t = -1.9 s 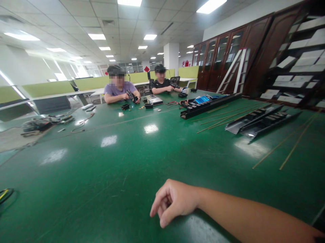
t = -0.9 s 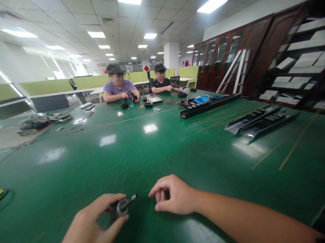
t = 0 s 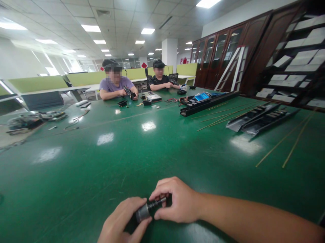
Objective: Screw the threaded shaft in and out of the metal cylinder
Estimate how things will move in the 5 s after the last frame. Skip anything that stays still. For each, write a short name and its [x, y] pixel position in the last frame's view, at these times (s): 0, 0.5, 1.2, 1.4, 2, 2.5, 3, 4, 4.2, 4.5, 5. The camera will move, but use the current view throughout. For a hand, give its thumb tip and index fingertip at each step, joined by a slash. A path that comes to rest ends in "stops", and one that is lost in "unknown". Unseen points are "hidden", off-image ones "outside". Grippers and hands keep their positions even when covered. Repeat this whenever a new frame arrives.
metal cylinder with threaded shaft: [148, 209] [149, 209] [149, 211] [149, 211] [148, 211] [147, 210] [146, 209] [143, 208] stops
left hand: [147, 219]/[145, 205] [149, 216]/[147, 203] [149, 218]/[147, 205] [149, 219]/[147, 204] [149, 220]/[146, 204] [147, 219]/[144, 203] [147, 217]/[144, 203] [144, 217]/[141, 201] [144, 217]/[140, 202] stops
right hand: [154, 224]/[150, 205] [154, 217]/[151, 207] [156, 216]/[152, 210] [156, 216]/[152, 209] [157, 215]/[153, 210] [154, 219]/[155, 210] [155, 214]/[156, 208] [155, 211]/[157, 205] [155, 210]/[157, 204] [155, 209]/[157, 203] [156, 208]/[157, 202]

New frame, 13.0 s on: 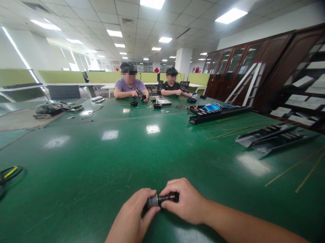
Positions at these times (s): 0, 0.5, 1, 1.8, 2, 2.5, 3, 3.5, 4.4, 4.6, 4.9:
metal cylinder with threaded shaft: [158, 200] [158, 201] [155, 201] [156, 202] [155, 201] [154, 201] [153, 200] [152, 200] stops
left hand: [154, 208]/[156, 196] [153, 210]/[156, 196] [151, 209]/[153, 195] [152, 208]/[155, 199] [151, 208]/[154, 199] [150, 207]/[153, 198] [148, 207]/[152, 197] [148, 206]/[152, 196] stops

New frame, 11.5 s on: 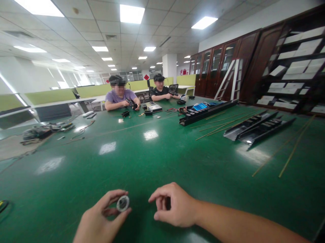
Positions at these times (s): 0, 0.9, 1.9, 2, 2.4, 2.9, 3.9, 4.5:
metal cylinder with threaded shaft: [122, 203] [150, 205] [152, 210] [151, 209] [151, 209] [150, 208] stops
left hand: [129, 210]/[125, 197] [150, 216]/[149, 201] [151, 215]/[149, 204] [151, 214]/[149, 204] [151, 215]/[148, 204] [149, 214]/[148, 203] stops
right hand: [154, 223]/[148, 206] [156, 210]/[150, 206] [157, 216]/[156, 211] [157, 214]/[156, 210] [156, 216]/[155, 210] [155, 214]/[155, 208] [156, 211]/[155, 206] [156, 211]/[155, 206]

